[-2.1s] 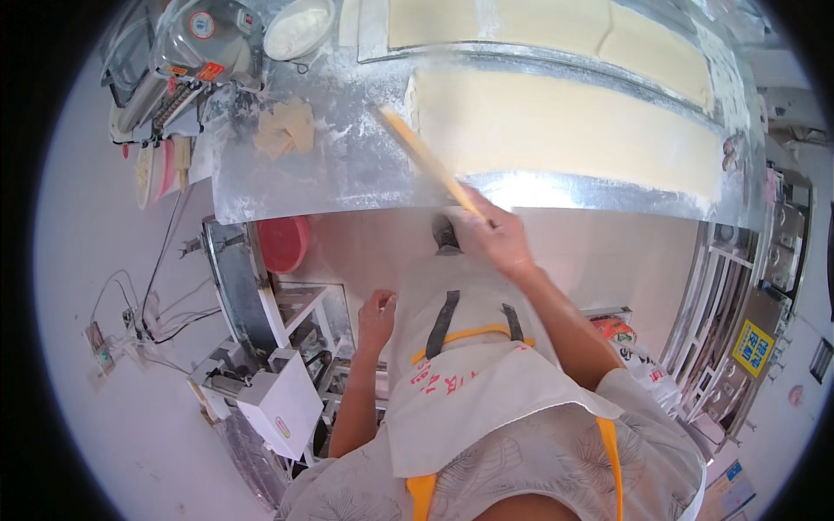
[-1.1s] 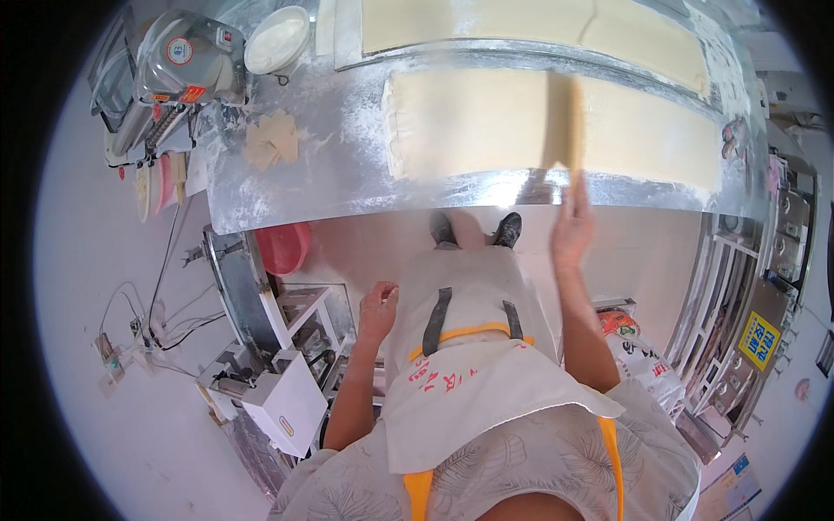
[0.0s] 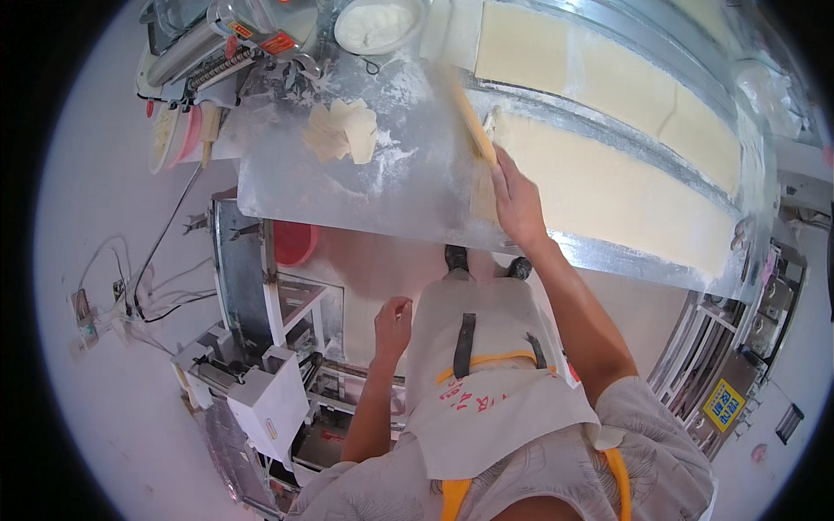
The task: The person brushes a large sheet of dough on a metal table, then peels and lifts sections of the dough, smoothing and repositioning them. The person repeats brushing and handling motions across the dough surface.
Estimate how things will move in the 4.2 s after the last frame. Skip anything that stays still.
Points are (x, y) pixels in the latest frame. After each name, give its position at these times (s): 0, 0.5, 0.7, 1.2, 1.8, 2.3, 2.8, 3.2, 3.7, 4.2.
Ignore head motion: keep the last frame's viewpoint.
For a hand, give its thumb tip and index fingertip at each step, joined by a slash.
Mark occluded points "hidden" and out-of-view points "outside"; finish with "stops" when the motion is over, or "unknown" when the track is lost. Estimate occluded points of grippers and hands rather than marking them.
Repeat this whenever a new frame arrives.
wooden brush with yellow bristles: (474, 128) (512, 159) (562, 190) (615, 222) (566, 173) (594, 202) (668, 230) (719, 172) (628, 92) (502, 51)
left hand: (407, 307)/(408, 304) (444, 169)/(445, 143) (461, 149)/(473, 130) (514, 128)/(522, 116) (425, 255)/(426, 241) (435, 243)/(436, 232) (446, 223)/(451, 214) (500, 216)/(502, 206) (507, 220)/(508, 209) (482, 201)/(483, 190)
right hand: (498, 168)/(500, 148) (535, 225)/(532, 206) (579, 263)/(574, 243) (617, 288)/(613, 270) (597, 223)/(582, 213) (568, 267)/(583, 247) (670, 286)/(664, 277) (709, 212)/(701, 207) (642, 128)/(634, 122) (527, 124)/(530, 94)

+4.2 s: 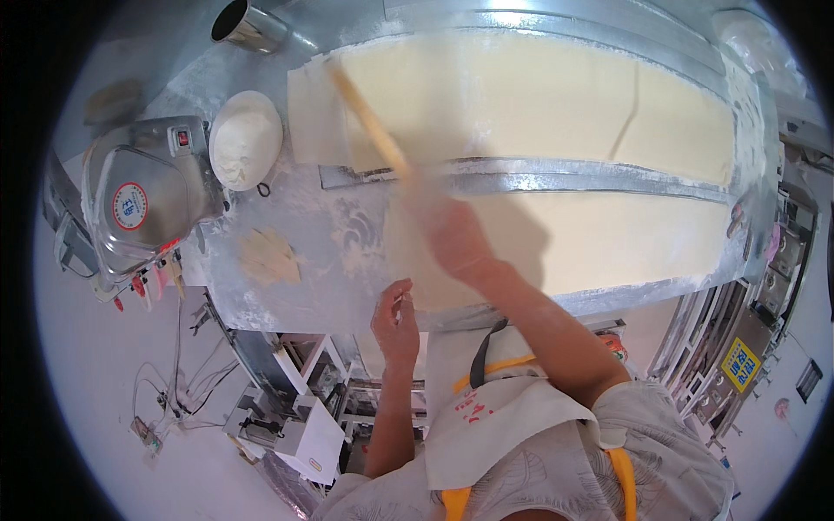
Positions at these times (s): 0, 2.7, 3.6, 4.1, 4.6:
wooden brush with yellow bristles: (373, 128) (699, 177) (724, 192) (706, 162) (565, 145)
left hand: (407, 298)/(406, 285) (236, 158)/(223, 152) (657, 95)/(645, 82) (615, 118)/(606, 99) (461, 243)/(454, 232)
right hand: (426, 214)/(423, 169) (709, 244)/(697, 245) (725, 263)/(712, 255) (693, 226)/(706, 206) (605, 211)/(591, 187)

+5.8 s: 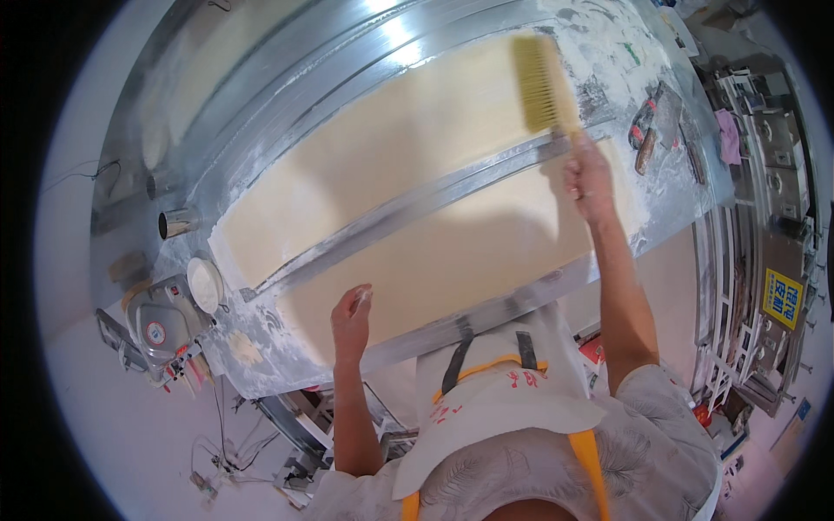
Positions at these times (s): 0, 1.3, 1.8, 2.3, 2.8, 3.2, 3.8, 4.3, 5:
wooden brush with yellow bristles: (547, 94) (432, 198) (551, 140) (554, 211) (582, 165) (579, 162) (594, 175) (587, 132) (274, 255)
left hand: (368, 295)/(369, 288) (351, 342)/(353, 333) (371, 266)/(369, 254) (603, 42)/(601, 26) (645, 86)/(653, 66) (636, 67)/(638, 58) (554, 61)/(548, 76) (401, 143)/(403, 143) (310, 331)/(299, 321)
right hand: (573, 141)/(560, 133) (499, 239)/(494, 224) (585, 202)/(572, 191) (591, 241)/(567, 231) (625, 217)/(598, 206) (625, 221)/(600, 211) (649, 230)/(628, 223) (638, 204)/(626, 184) (308, 294)/(297, 263)

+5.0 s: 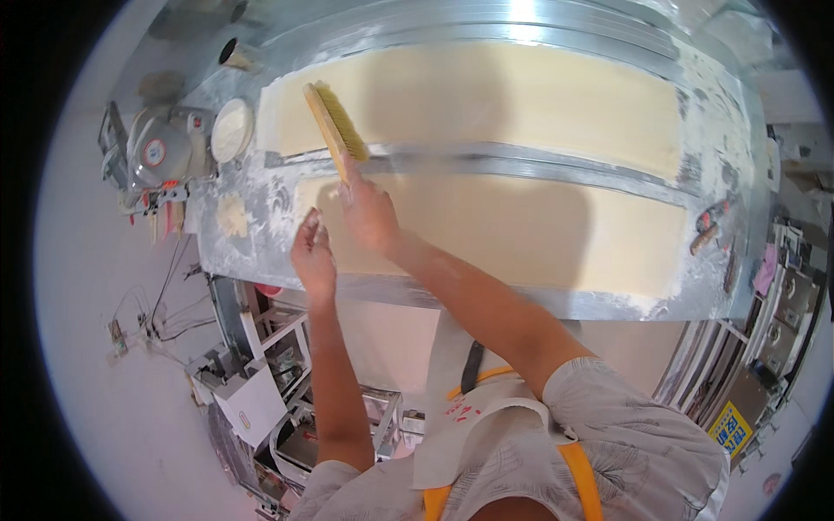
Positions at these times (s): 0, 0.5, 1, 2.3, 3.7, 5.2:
wooden brush with yellow bristles: (334, 130) (568, 120) (304, 129) (747, 178) (740, 180) (740, 180)
long thin dough sheet: (476, 98) (476, 98) (476, 98) (476, 98) (496, 114) (498, 123)
left hand: (322, 227)/(316, 212) (336, 282)/(338, 274) (373, 320)/(378, 312) (653, 175)/(655, 164) (646, 176)/(658, 159) (652, 150)/(645, 147)
right hand: (345, 188)/(353, 151) (592, 189)/(597, 171) (324, 200)/(326, 165) (728, 223)/(739, 209) (661, 167)/(659, 167) (664, 153)/(671, 146)

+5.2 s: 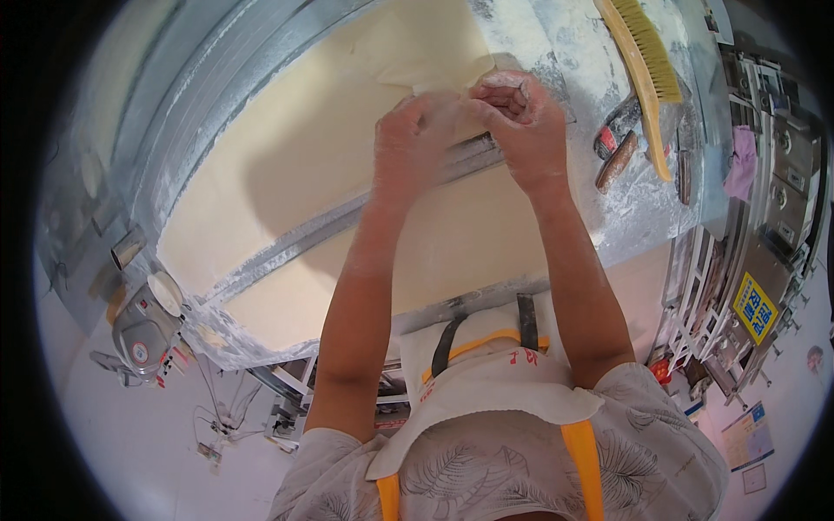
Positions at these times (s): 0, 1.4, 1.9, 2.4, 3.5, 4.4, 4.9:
long thin dough sheet: (332, 128) (334, 128) (360, 113) (342, 126) (346, 119) stops
left hand: (455, 110)/(450, 104) (450, 109)/(446, 105) (350, 106)/(343, 95) (463, 122)/(461, 107) (460, 116)/(453, 109) (460, 116)/(453, 106) (451, 107)/(452, 96)
right hand: (475, 105)/(487, 83) (473, 115)/(484, 96) (477, 117)/(493, 102) (486, 117)/(496, 104) (482, 115)/(497, 102) (484, 112)/(496, 101) (481, 112)/(492, 97)

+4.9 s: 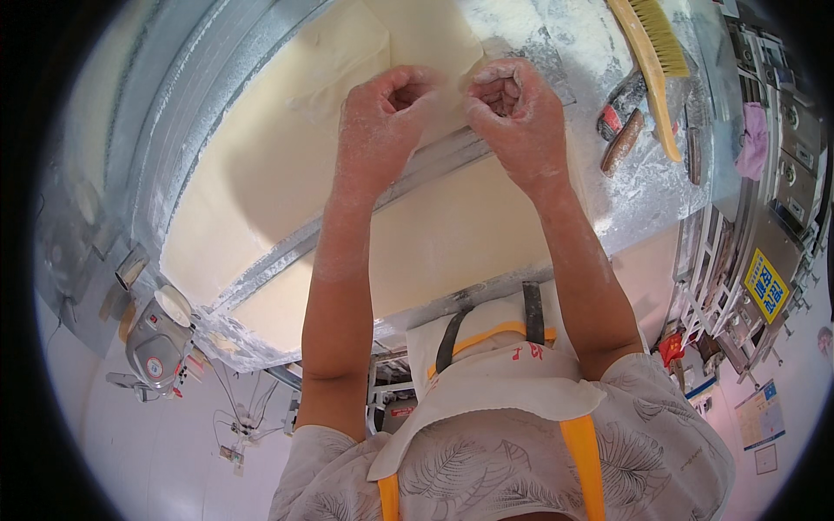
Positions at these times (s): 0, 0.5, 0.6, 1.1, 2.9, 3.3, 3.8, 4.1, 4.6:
long thin dough sheet: (321, 124) (317, 123) (315, 124) (307, 127) (295, 137) (287, 145) (279, 147) (274, 151) (275, 159)
left hand: (435, 98)/(436, 85) (443, 102)/(437, 91) (433, 94)/(431, 86) (425, 90)/(419, 75) (368, 92)/(369, 73) (367, 121)/(346, 91) (371, 90)/(358, 99) (341, 115)/(348, 102) (359, 101)/(369, 88)
right hand: (469, 100)/(479, 82) (467, 99)/(474, 77) (466, 98)/(473, 76) (442, 95)/(456, 74) (460, 76)/(467, 70) (453, 78)/(445, 64) (456, 77)/(440, 65) (462, 91)/(451, 74) (399, 95)/(404, 67)

